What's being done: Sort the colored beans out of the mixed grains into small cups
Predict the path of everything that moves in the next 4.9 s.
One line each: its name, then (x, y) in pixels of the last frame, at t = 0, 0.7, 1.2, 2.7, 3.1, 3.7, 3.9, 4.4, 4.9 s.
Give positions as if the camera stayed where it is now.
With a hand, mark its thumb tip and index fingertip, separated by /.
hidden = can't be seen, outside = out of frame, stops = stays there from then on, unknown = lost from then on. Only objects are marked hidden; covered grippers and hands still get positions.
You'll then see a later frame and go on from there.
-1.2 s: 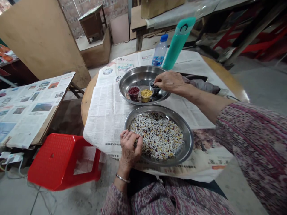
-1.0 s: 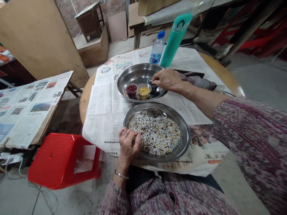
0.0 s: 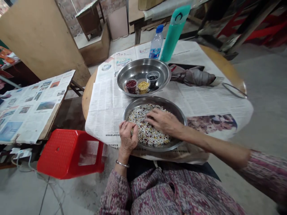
mixed grains and beans: (150, 125) (153, 127) (153, 126) (154, 121) (154, 125) (153, 131) (151, 130) (151, 127) (152, 126)
left hand: (135, 126)/(138, 128) (133, 125)/(134, 122) (135, 125)/(136, 123) stops
right hand: (147, 119)/(146, 119) (138, 114)/(134, 113) (150, 113)/(144, 114) (138, 136)/(134, 136) unknown

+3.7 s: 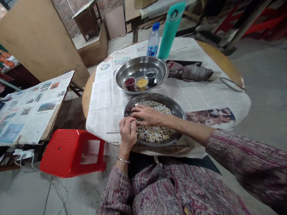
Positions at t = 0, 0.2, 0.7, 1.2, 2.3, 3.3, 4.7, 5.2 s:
mixed grains and beans: (152, 127) (151, 126) (150, 123) (151, 122) (151, 120) (151, 114) (154, 118) (155, 121)
left hand: (134, 122)/(136, 121) (134, 122)/(137, 121) (134, 122)/(137, 121) (134, 121)/(136, 121) (145, 122)/(141, 110) (160, 127)/(164, 128) (151, 122)/(152, 121) (155, 117)/(159, 117)
right hand: (136, 122)/(133, 120) (147, 120)/(145, 123) (154, 120)/(148, 121) (142, 121)/(139, 123) (169, 121)/(162, 123) (175, 120)/(169, 123) stops

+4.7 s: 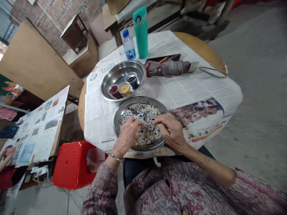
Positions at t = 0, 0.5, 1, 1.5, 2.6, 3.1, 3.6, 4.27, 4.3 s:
mixed grains and beans: (143, 122) (145, 124) (141, 121) (145, 125) (145, 125) (141, 121) (143, 130) (140, 120) (140, 119)
left hand: (140, 126)/(142, 125) (143, 121)/(147, 120) (147, 138)/(154, 139) (140, 119)/(145, 118) (144, 116)/(147, 113) (149, 139)/(155, 137) (150, 119)/(155, 115) (147, 131)/(151, 129) (146, 128)/(151, 127)
right hand: (159, 123)/(153, 126) (159, 123)/(154, 126) (158, 123)/(154, 126) (159, 122)/(154, 126) (159, 122)/(154, 126) (159, 123)/(153, 126) (159, 120)/(155, 120) stops

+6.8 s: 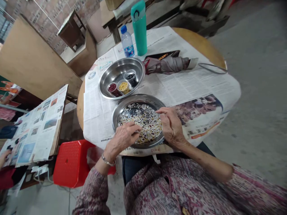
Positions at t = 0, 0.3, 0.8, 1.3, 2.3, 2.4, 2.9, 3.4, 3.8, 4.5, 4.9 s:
mixed grains and beans: (142, 122) (140, 121) (144, 124) (143, 123) (143, 124) (142, 124) (139, 117) (142, 123) (140, 123) (144, 123) (141, 122)
left hand: (139, 133)/(141, 132) (146, 139)/(148, 140) (142, 120)/(141, 115) (144, 126)/(149, 127) (136, 120)/(134, 111) (133, 121)/(133, 115) (153, 128)/(160, 126) (131, 120)/(132, 118) (140, 137)/(139, 130) (145, 123)/(141, 110) (144, 127)/(149, 127)

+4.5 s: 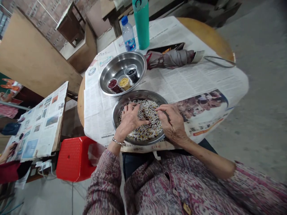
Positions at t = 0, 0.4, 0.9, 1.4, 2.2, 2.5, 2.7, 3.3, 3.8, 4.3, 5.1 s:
mixed grains and beans: (144, 120) (142, 119) (140, 117) (143, 121) (142, 120) (144, 121) (144, 121) (143, 125) (141, 121) (139, 122) (135, 118)
left hand: (145, 120)/(141, 106) (144, 124)/(150, 124) (145, 127)/(152, 128) (139, 115)/(140, 108) (137, 123)/(141, 123) (141, 119)/(143, 113) (141, 117)/(146, 117) (153, 117)/(156, 111) (133, 122)/(136, 122) (126, 126)/(130, 127) (129, 126)/(132, 126)
right hand: (159, 113)/(154, 112) (159, 113)/(155, 112) (159, 113)/(154, 113) (158, 113)/(154, 113) (157, 113)/(154, 114) (157, 113)/(154, 114) (157, 113)/(154, 114) (161, 112)/(154, 112) (156, 114)/(154, 114) (153, 131)/(157, 136) (140, 127)/(133, 126)

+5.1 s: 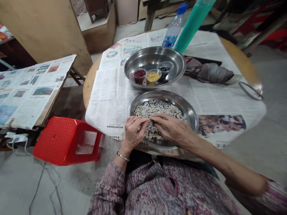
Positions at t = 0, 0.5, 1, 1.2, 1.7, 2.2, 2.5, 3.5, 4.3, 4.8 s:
mixed grains and beans: (157, 115) (162, 117) (157, 121) (155, 119) (156, 122) (159, 116) (156, 121) (157, 120) (159, 120) (159, 120)
left hand: (148, 121)/(150, 122) (144, 121)/(147, 120) (146, 121)/(148, 122) (146, 121)/(148, 122) (146, 121)/(147, 122) (146, 120)/(148, 123) (145, 120)/(147, 123) (145, 120)/(147, 121) (147, 122)/(145, 129) (147, 122)/(146, 129)
right hand: (156, 125)/(148, 122) (142, 126)/(138, 125) (165, 116)/(165, 113) (157, 123)/(154, 117) (150, 112)/(147, 109) (152, 132)/(148, 129) (160, 112)/(153, 112) (165, 120)/(162, 120) (152, 84)/(149, 85) (135, 77)/(132, 77)

